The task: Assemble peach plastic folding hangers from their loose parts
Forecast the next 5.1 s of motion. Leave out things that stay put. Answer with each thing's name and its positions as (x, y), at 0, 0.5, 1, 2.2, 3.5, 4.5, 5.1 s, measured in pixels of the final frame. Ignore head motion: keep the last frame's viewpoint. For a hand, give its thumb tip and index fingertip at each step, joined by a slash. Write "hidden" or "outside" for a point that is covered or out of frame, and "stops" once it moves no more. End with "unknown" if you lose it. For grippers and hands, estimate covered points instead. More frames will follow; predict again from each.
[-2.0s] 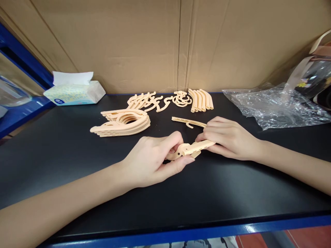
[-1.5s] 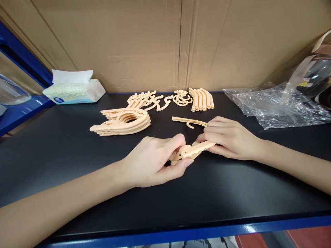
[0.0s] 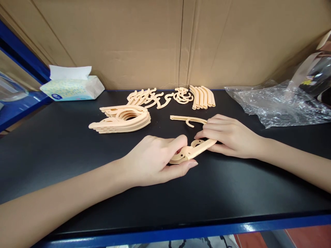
peach folding hanger body with hook: (202, 134) (202, 131) (204, 136) (219, 160) (203, 137) (200, 123) (200, 124)
small peach hanger end piece: (178, 156) (187, 147) (186, 144) (185, 144) (168, 138) (177, 131) (174, 138)
left hand: (193, 162)/(178, 160) (186, 151)/(180, 157) (186, 144)/(175, 155) (187, 145)/(168, 158) (180, 136)/(174, 137) (178, 132)/(167, 142) (183, 143)/(165, 146)
right hand: (201, 146)/(198, 142) (203, 143)/(199, 141) (201, 152)/(202, 143) (211, 188)/(208, 168) (202, 151)/(205, 148) (202, 137)/(197, 135) (201, 139)/(198, 135)

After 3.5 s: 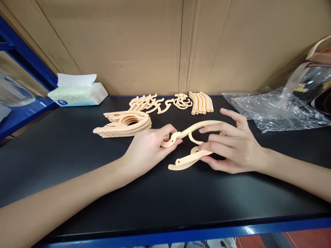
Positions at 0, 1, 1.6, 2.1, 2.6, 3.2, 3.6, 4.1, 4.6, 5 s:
peach folding hanger body with hook: (202, 141) (199, 128) (199, 128) (200, 130) (199, 130) (199, 132) (198, 135) (200, 135) (200, 130) (198, 132)
small peach hanger end piece: (169, 142) (176, 136) (174, 142) (174, 143) (174, 146) (164, 143) (158, 141) (149, 139) (180, 123) (186, 129)
left hand: (180, 141)/(174, 141) (178, 137)/(167, 146) (183, 147)/(166, 150) (183, 147)/(164, 150) (184, 148)/(165, 147) (181, 148)/(169, 150) (186, 157)/(173, 158) (182, 158)/(181, 161) (175, 146)/(187, 149) (179, 154)/(186, 154)
right hand: (201, 154)/(203, 152) (200, 142)/(196, 140) (200, 144)/(197, 139) (200, 144)/(193, 141) (201, 145)/(192, 140) (200, 147)/(192, 144) (201, 146)/(190, 135) (200, 143)/(189, 132) (203, 133)/(193, 125) (202, 135)/(193, 124)

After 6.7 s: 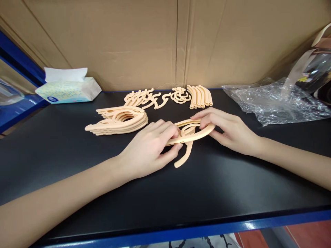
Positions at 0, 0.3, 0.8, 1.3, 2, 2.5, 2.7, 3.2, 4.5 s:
peach folding hanger body with hook: (190, 132) (194, 132) (193, 134) (193, 134) (192, 135) (193, 133) (196, 131) (190, 144) (187, 146)
left hand: (180, 143)/(174, 144) (181, 145)/(182, 138) (184, 148)/(186, 141) (184, 148)/(187, 134) (183, 154)/(188, 142) (183, 151)/(186, 149) (181, 144)/(187, 139) (178, 143)/(188, 136) (174, 139)/(172, 134)
right hand: (206, 128)/(202, 131) (208, 126)/(203, 130) (208, 128)/(192, 130) (207, 129)/(195, 126) (211, 126)/(196, 127) (210, 126)/(198, 129) (214, 125)/(202, 130) (213, 146)/(198, 148) (206, 149)/(185, 151)

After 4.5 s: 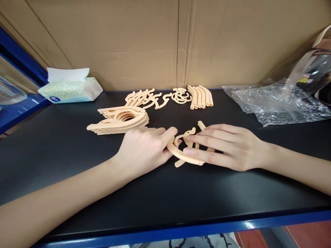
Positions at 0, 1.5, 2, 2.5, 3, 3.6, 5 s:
peach folding hanger body with hook: (187, 146) (180, 154) (179, 154) (180, 154) (181, 157) (184, 149) (180, 141)
small peach hanger end piece: hidden (172, 127) (172, 124) (173, 121) (172, 126) (169, 123) (163, 121)
small peach hanger end piece: (186, 153) (193, 144) (193, 145) (196, 139) (197, 127) (203, 123) (206, 110)
left hand: (175, 139)/(173, 134) (169, 140)/(180, 132) (161, 138)/(179, 129) (154, 137)/(180, 127) (153, 135)/(179, 127) (188, 168)/(184, 165) (188, 156)/(184, 156)
right hand: (206, 149)/(185, 151) (200, 133)/(192, 129) (202, 138)/(193, 135) (201, 132)/(194, 133) (203, 125)/(195, 128) (203, 125)/(204, 127) (215, 114)/(205, 112)

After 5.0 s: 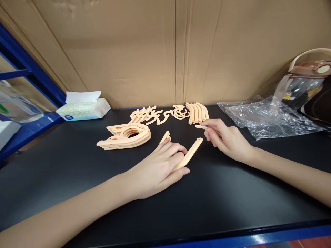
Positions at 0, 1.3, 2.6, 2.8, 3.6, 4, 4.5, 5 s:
small peach hanger end piece: (202, 127) (207, 130) (202, 135) (202, 139) (199, 141) (203, 147) stops
left hand: (187, 170)/(184, 170) (178, 173)/(189, 167) (178, 172)/(188, 168) (178, 173)/(188, 168) (178, 172)/(189, 167) (179, 171)/(191, 167) (179, 171)/(192, 165) (181, 169)/(192, 164)
right hand: (210, 131)/(201, 129) (199, 141)/(201, 134) (201, 138)/(195, 135) (198, 139)/(195, 138) (197, 144)/(195, 146) (197, 151)/(194, 148) (197, 151)/(194, 149) (197, 154)/(196, 148)

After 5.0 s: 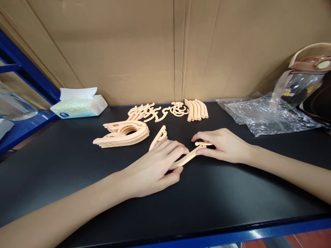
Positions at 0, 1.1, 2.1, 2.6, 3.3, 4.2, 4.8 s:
right hand: (196, 151)/(194, 145) (194, 156)/(194, 145) (193, 154)/(194, 142) stops

